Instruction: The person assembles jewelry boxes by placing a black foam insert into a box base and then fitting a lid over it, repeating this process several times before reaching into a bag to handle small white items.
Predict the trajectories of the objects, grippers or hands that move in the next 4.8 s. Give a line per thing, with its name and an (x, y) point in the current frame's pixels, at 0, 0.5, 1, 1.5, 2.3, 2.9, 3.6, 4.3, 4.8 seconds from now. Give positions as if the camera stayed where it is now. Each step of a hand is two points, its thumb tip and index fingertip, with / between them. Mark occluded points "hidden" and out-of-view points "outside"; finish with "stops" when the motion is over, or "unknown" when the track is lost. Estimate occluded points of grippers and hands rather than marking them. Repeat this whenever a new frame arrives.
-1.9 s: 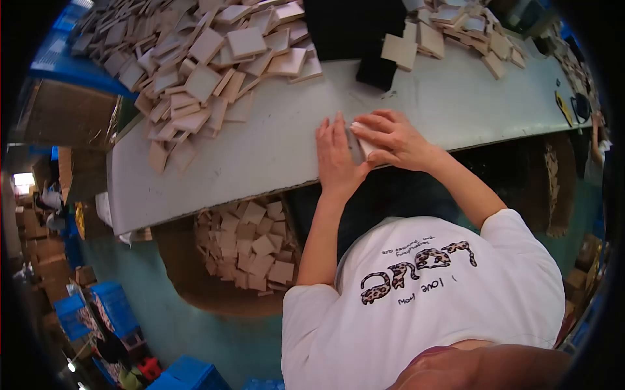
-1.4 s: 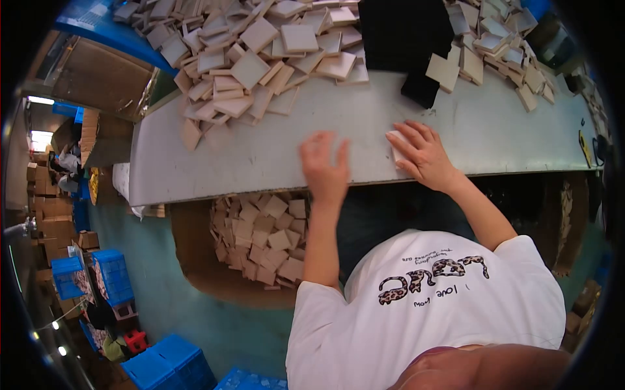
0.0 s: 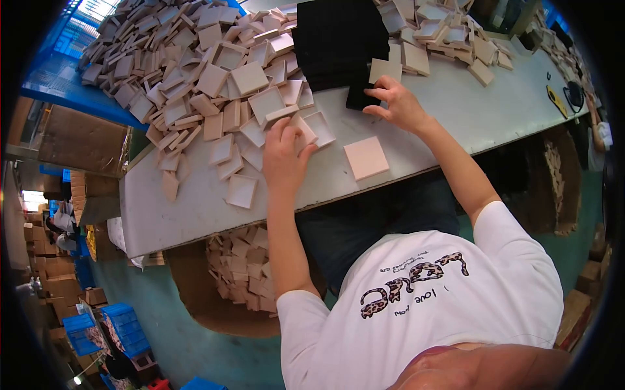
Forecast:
pink box base: (299, 134) (341, 140) (372, 157) (385, 165) (383, 164) (375, 169) (382, 168) hidden hidden
black foam insert: (363, 95) (369, 82) (374, 154) (387, 163) (385, 162) hidden hidden hidden hidden
pink box lid: (415, 58) (415, 58) (415, 58) (414, 59) (416, 89) (380, 163) (384, 162) hidden hidden
pink box base: (318, 130) (328, 130) (335, 131) (349, 151) (344, 151) (332, 151) (306, 146) (396, 162) (394, 159)
black foam insert: hidden hidden hidden hidden hidden (365, 96) (364, 96) (398, 139) (390, 158)
left hand: (312, 145)/(296, 127) (352, 161)/(337, 128) (381, 177)/(349, 126) (390, 186)/(376, 145) (389, 182)/(375, 145) (388, 186)/(358, 136) (301, 160)/(295, 142) (392, 182)/(379, 151) (390, 181)/(377, 139)
right hand: (367, 109)/(368, 92) (388, 91)/(382, 77) (393, 163)/(384, 159) (409, 70)/(417, 56) (419, 107)/(424, 89) (381, 183)/(367, 158) (368, 107)/(364, 95) (413, 152)/(407, 144) (403, 171)/(397, 166)

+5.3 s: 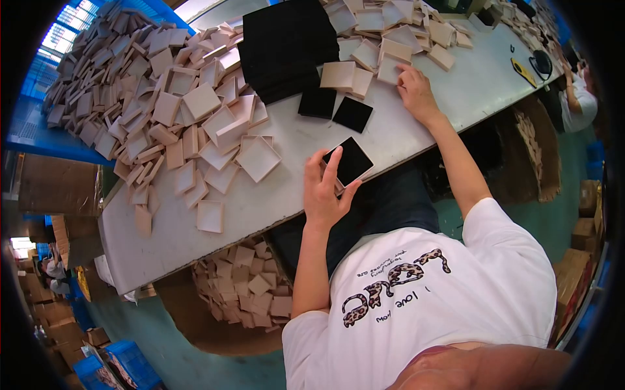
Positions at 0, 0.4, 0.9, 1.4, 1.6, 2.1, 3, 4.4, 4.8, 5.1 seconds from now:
pink box base: (348, 164) (348, 169) (345, 169) (342, 173) (346, 179) hidden hidden hidden hidden hidden
pink box lid: (394, 71) (351, 143) (340, 141) (340, 166) (346, 177) hidden hidden hidden hidden hidden
pink box base: (258, 159) (258, 159) (258, 159) (258, 159) (258, 159) (258, 159) (331, 169) (340, 171) stops
black foam insert: (353, 114) (353, 114) (353, 114) (353, 114) (353, 114) (350, 113) (332, 165) hidden hidden hidden
pink box lid: (338, 75) (338, 75) (338, 75) (338, 75) (338, 75) (338, 75) (338, 75) (338, 166) stops
pink box base: hidden hidden hidden hidden hidden (254, 149) (254, 149) (254, 149) (274, 148) (347, 162)
left hand: (358, 181)/(341, 150) (358, 181)/(320, 144) (357, 181)/(305, 140) (362, 186)/(337, 141) (347, 194)/(346, 161) (237, 255)/(217, 246) (343, 184)/(307, 151) (336, 183)/(299, 148) (285, 172)/(281, 170) (345, 182)/(337, 179)
right hand: (397, 83)/(399, 75) (353, 125)/(345, 124) (349, 169)/(328, 123) (347, 172)/(331, 147) (359, 145)/(349, 118) (356, 131)/(356, 110) (349, 170)/(342, 167) (348, 189)/(329, 166) (320, 120)/(316, 99) (330, 106)/(320, 95)

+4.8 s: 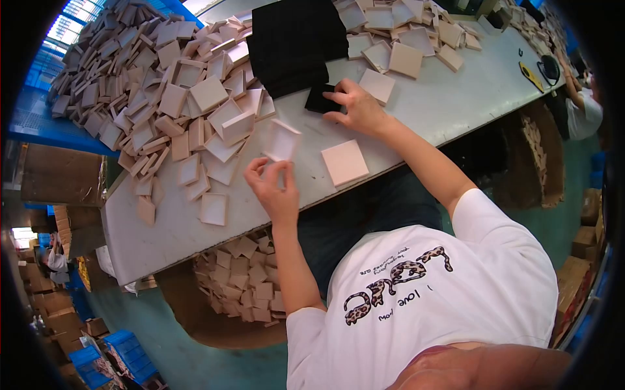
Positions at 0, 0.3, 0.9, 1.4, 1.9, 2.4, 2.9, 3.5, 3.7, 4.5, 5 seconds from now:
pink box base: (281, 142) (353, 159) (347, 160) (348, 160) (348, 159) (345, 167) stops
black foam insert: (323, 97) (326, 93) (347, 157) (349, 158) (349, 157) hidden hidden hidden hidden hidden hidden
pink box lid: (377, 86) (377, 86) (377, 86) (375, 90) (369, 102) (347, 162) stops
pink box base: (214, 209) (214, 209) (214, 209) (214, 209) (214, 209) (214, 209) (221, 200) (350, 157) (346, 156) (347, 158) (340, 164)
black foam insert: hidden hidden (328, 103) (328, 103) (328, 103) (328, 103) (327, 102) (338, 99) (354, 156) (348, 156) hidden
pink box lid: (405, 60) (405, 60) (405, 60) (405, 60) (405, 60) (405, 60) (405, 60) (405, 60) (405, 60) (404, 61) (340, 158)
left hand: (291, 166)/(287, 164) (351, 179)/(343, 176) (358, 179)/(313, 136) (355, 177)/(346, 150) (354, 175)/(339, 146) (356, 180)/(321, 141) (235, 214)/(230, 214) (357, 177)/(340, 157) (358, 177)/(313, 132) (356, 172)/(348, 147) (357, 175)/(309, 135)
right hand: (327, 116)/(324, 94) (337, 102)/(328, 91) (367, 157)/(356, 156) (381, 105)/(393, 94) (378, 122)/(382, 101) (356, 182)/(339, 158) (328, 115)/(327, 95) (360, 112)/(348, 100) (375, 161)/(358, 161) (400, 73)/(400, 42) (343, 171)/(324, 151)

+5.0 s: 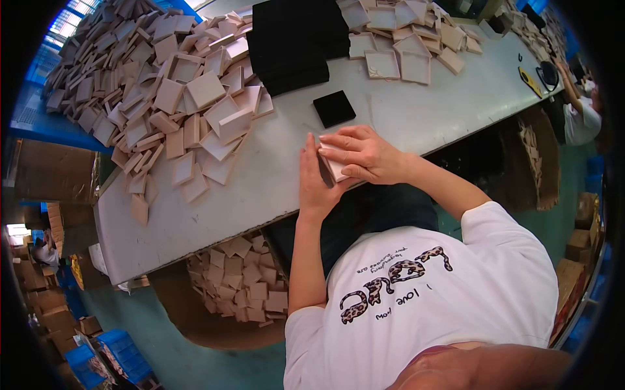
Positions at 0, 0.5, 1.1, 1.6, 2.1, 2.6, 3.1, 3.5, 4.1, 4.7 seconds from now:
pink box base: (219, 144) (218, 148) (229, 127) (349, 151) (344, 155) (350, 155) stops
black foam insert: (334, 108) (334, 108) (331, 104) (367, 119) (346, 151) (350, 150) (348, 150) (402, 131) hidden hidden
left hand: (356, 176)/(308, 134) (235, 140)/(229, 139) (250, 139)/(238, 131) (354, 172)/(350, 169) (361, 173)/(320, 133) (361, 172)/(335, 133) (360, 169)/(346, 143) (359, 170)/(352, 147) stops
right hand: (343, 173)/(324, 152) (351, 121)/(337, 97) (345, 112)/(341, 104) (390, 132)/(389, 125) (374, 163)/(372, 157) (373, 163)/(363, 153) (360, 145)/(372, 142) (416, 132)/(424, 138) (453, 128)/(452, 120) (343, 113)/(336, 104)

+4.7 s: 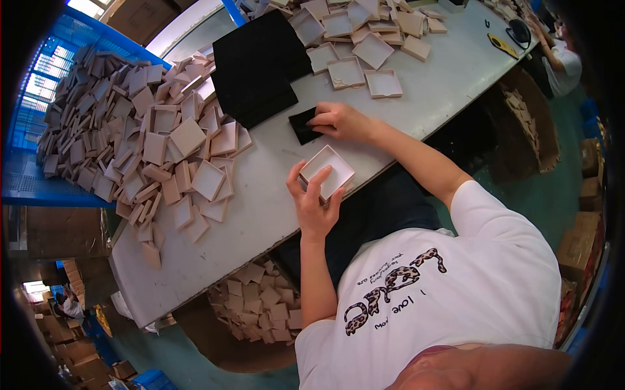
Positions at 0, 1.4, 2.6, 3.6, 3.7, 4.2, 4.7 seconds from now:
pink box base: (327, 172) (325, 180) (259, 265) hidden hidden hidden hidden
black foam insert: (308, 125) (325, 179) hidden hidden hidden hidden hidden
pink box lid: (383, 84) (331, 159) (259, 263) hidden hidden hidden hidden
black plastic bag: hidden hidden hidden (452, 177) (454, 186) (480, 170) (456, 185)
left hand: (342, 186)/(327, 169) (342, 188)/(282, 161) (278, 262)/(250, 263) (449, 131)/(457, 112) (455, 130)/(467, 110) (458, 137)/(476, 128) (466, 118)/(467, 115)
right hand: (317, 131)/(309, 124) (326, 141)/(318, 142) (444, 151)/(439, 143) (475, 217)/(476, 223) (477, 224)/(478, 231) (430, 167)/(435, 152) (455, 165)/(461, 166)

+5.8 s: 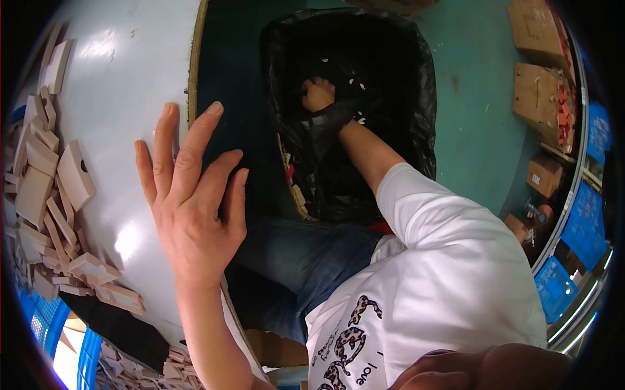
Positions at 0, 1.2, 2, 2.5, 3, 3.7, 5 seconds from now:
left hand: (225, 171)/(230, 166) (343, 189)/(340, 169) (303, 197)/(291, 167) (303, 195)/(291, 167) (304, 194)/(293, 167) stops
right hand: (306, 95)/(304, 86) (284, 186)/(278, 164) (326, 146)/(333, 123) (300, 137)/(314, 125) (363, 90)/(371, 86) (351, 137)/(353, 132) (363, 160)/(357, 150)

